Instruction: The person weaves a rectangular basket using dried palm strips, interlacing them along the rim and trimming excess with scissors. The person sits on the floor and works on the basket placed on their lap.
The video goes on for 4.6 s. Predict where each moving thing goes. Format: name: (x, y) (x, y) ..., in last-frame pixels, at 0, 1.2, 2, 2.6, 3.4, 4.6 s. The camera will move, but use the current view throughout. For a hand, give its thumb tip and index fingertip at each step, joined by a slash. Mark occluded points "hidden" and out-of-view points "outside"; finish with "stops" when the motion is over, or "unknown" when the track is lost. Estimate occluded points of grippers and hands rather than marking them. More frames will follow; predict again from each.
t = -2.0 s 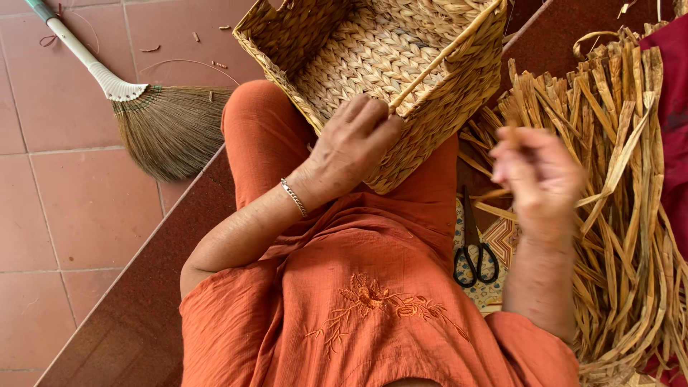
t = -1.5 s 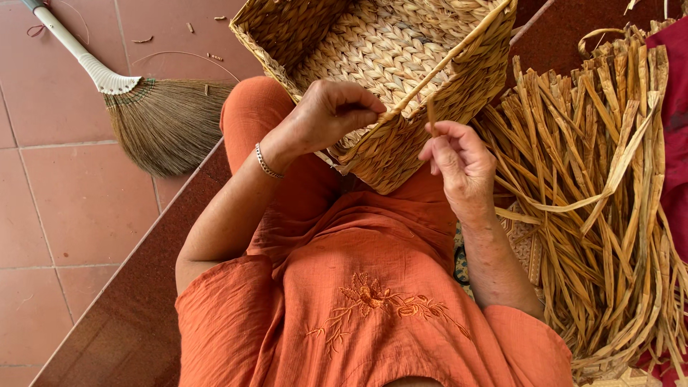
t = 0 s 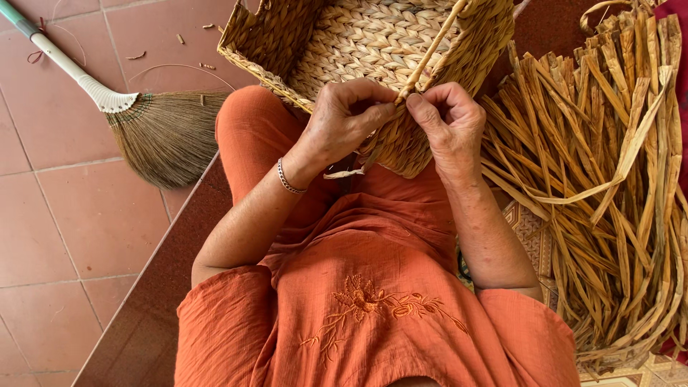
rectangular woven basket: (371, 56) (361, 58) (354, 66) (351, 66) (352, 64) (361, 65)
long dried palm strip: (404, 97) (399, 101) (394, 111) (382, 117) (386, 116) (411, 139)
left hand: (390, 110)/(392, 97) (388, 98)/(398, 90) (392, 110)/(394, 108) (362, 111)/(371, 115) (374, 112)/(382, 110) (390, 133)/(387, 120)
right hand: (413, 100)/(420, 107) (408, 108)/(413, 110) (401, 110)/(411, 116) (399, 118)/(408, 119) (393, 119)/(413, 125) (416, 157)/(431, 159)

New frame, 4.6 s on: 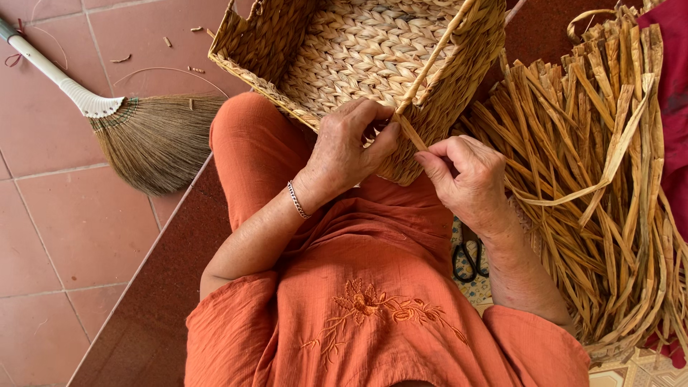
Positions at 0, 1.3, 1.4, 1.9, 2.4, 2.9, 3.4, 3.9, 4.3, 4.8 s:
long dried palm strip: (413, 135) (423, 181) (408, 190) (307, 128) (278, 73) (275, 66) (241, 25) (318, 34) (285, 79) (276, 47)
left hand: (392, 130)/(389, 116) (390, 133)/(383, 115) (393, 145)/(382, 118) (334, 88)/(355, 93) (134, 24)/(144, 26) (114, 24)/(92, 3) (308, 81)/(318, 83) (378, 111)/(377, 91) (382, 132)/(386, 121) (376, 130)/(379, 122)
right hand: (417, 154)/(432, 155) (443, 236)/(440, 237) (421, 254)/(416, 246) (395, 128)/(408, 119) (404, 128)/(410, 123) (404, 134)/(414, 125) (405, 130)/(416, 121) (403, 133)/(414, 122) stops

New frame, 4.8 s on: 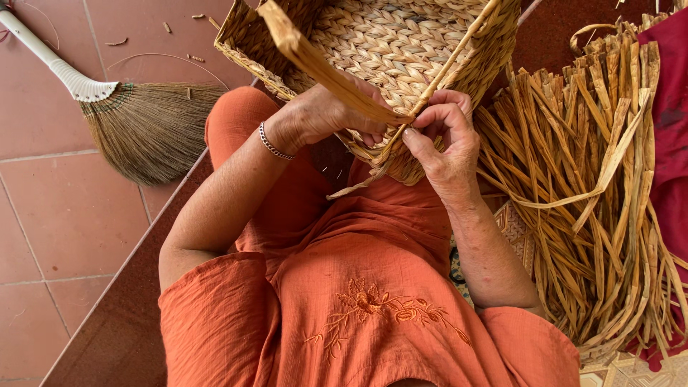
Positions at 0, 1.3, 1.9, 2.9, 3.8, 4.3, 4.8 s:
long dried palm strip: (290, 41) (311, 41) (446, 184) (413, 158) (342, 136) (287, 71) (291, 71)
left hand: (384, 128)/(387, 121) (402, 119)/(397, 120) (395, 119)/(397, 114) (390, 135)/(391, 128) (356, 97)/(363, 98) outside/(183, 9) (165, 18)/(166, 17)
right hand: (406, 134)/(419, 125) (414, 140)/(418, 137) (524, 255)/(527, 259) (417, 177)/(426, 185) (415, 122)/(431, 105) (409, 134)/(430, 119) (384, 172)/(395, 146)

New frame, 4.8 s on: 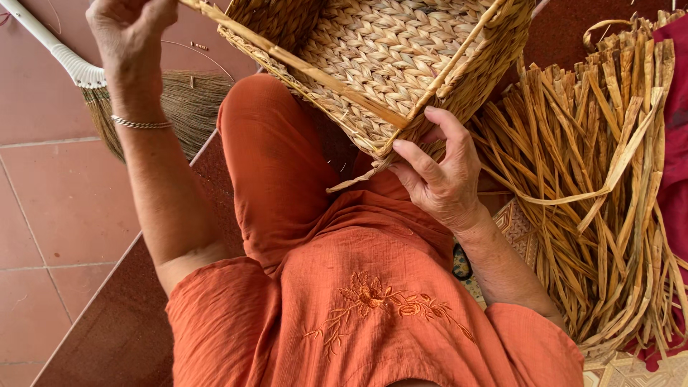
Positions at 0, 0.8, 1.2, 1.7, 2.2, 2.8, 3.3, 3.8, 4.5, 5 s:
long dried palm strip: (290, 60) (281, 52) (289, 64) (310, 53) (316, 42) (313, 55) (438, 180) (453, 198) (408, 165) (415, 177)
left hand: (158, 2)/(159, 2) (343, 97)/(340, 79) (377, 136)/(364, 113) (391, 137)/(384, 120) (392, 134)/(397, 117) (392, 127)/(393, 124) (391, 139)/(394, 107) (389, 134)/(397, 126) (398, 142)/(389, 143) (394, 153)/(388, 129)
right hand: (385, 167)/(397, 142) (393, 165)/(401, 139) (395, 167)/(400, 137) (395, 163)/(402, 139) (400, 165)/(401, 146) (410, 136)/(414, 143) (526, 240)/(522, 243) (518, 271)/(521, 275) (407, 182)/(421, 198) (421, 190)/(414, 205)

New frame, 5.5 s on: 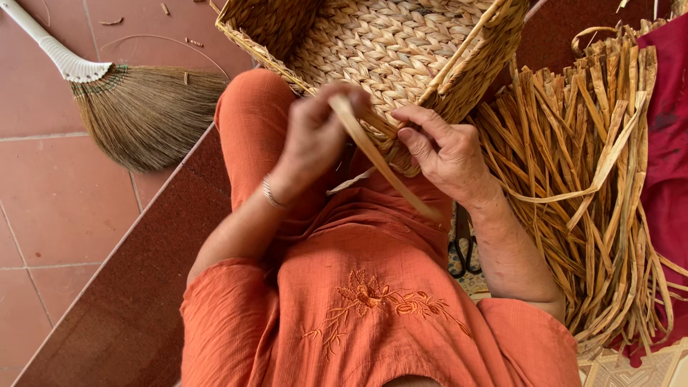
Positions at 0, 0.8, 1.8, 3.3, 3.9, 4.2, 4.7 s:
rectangular woven basket: (376, 47) (376, 53) (383, 50) (383, 49) (381, 46) (379, 42) (378, 33)
long dried palm strip: (363, 140) (300, 69) (321, 67) (409, 43) (396, 35) (381, 38) (430, 175)
left hand: (356, 99)/(364, 101) outside/(169, 3) (354, 102)/(356, 90) (391, 133)/(390, 124) (392, 132)/(399, 118) (390, 129)/(395, 112) (390, 125)/(394, 111)
right hand: (403, 136)/(398, 111) (390, 160)/(395, 146) (402, 157)/(405, 141) (394, 157)/(410, 144) (405, 147)/(413, 140) (409, 138)/(408, 139) (483, 225)/(478, 226)

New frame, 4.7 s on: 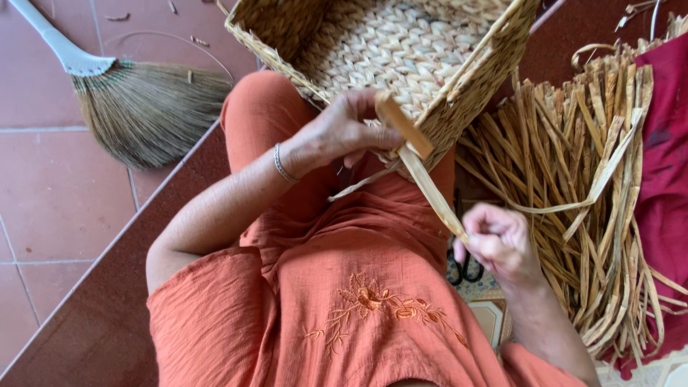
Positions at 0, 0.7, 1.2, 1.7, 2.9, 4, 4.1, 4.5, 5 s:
rectangular woven basket: (385, 52) (378, 36) (382, 42) (400, 27) (395, 30) (416, 22) (422, 26) (413, 46) (468, 55)
long dried palm strip: (428, 188) (453, 176) (437, 181) (424, 134) (379, 180) (342, 52) (340, 46) (333, 58) (505, 58)
black scissors: (462, 256) (462, 256) (462, 256) (462, 256) (462, 256) (462, 256) (462, 256) (465, 231) (477, 235)
left hand: (392, 137)/(396, 125) (392, 132)/(397, 121) (406, 114)/(398, 110) (409, 121)/(405, 105) (401, 134)/(404, 108) (362, 47)/(375, 63) (356, 39)/(373, 66) (307, 30)/(339, 56) (444, 127)/(489, 102)
right hand: (477, 239)/(472, 240) (499, 245)/(501, 243) (465, 188)/(467, 160) (437, 151)/(434, 155) (402, 220)/(401, 205) (481, 132)/(520, 114) (487, 161)/(499, 155) (454, 239)/(467, 235) (463, 261)/(485, 243)

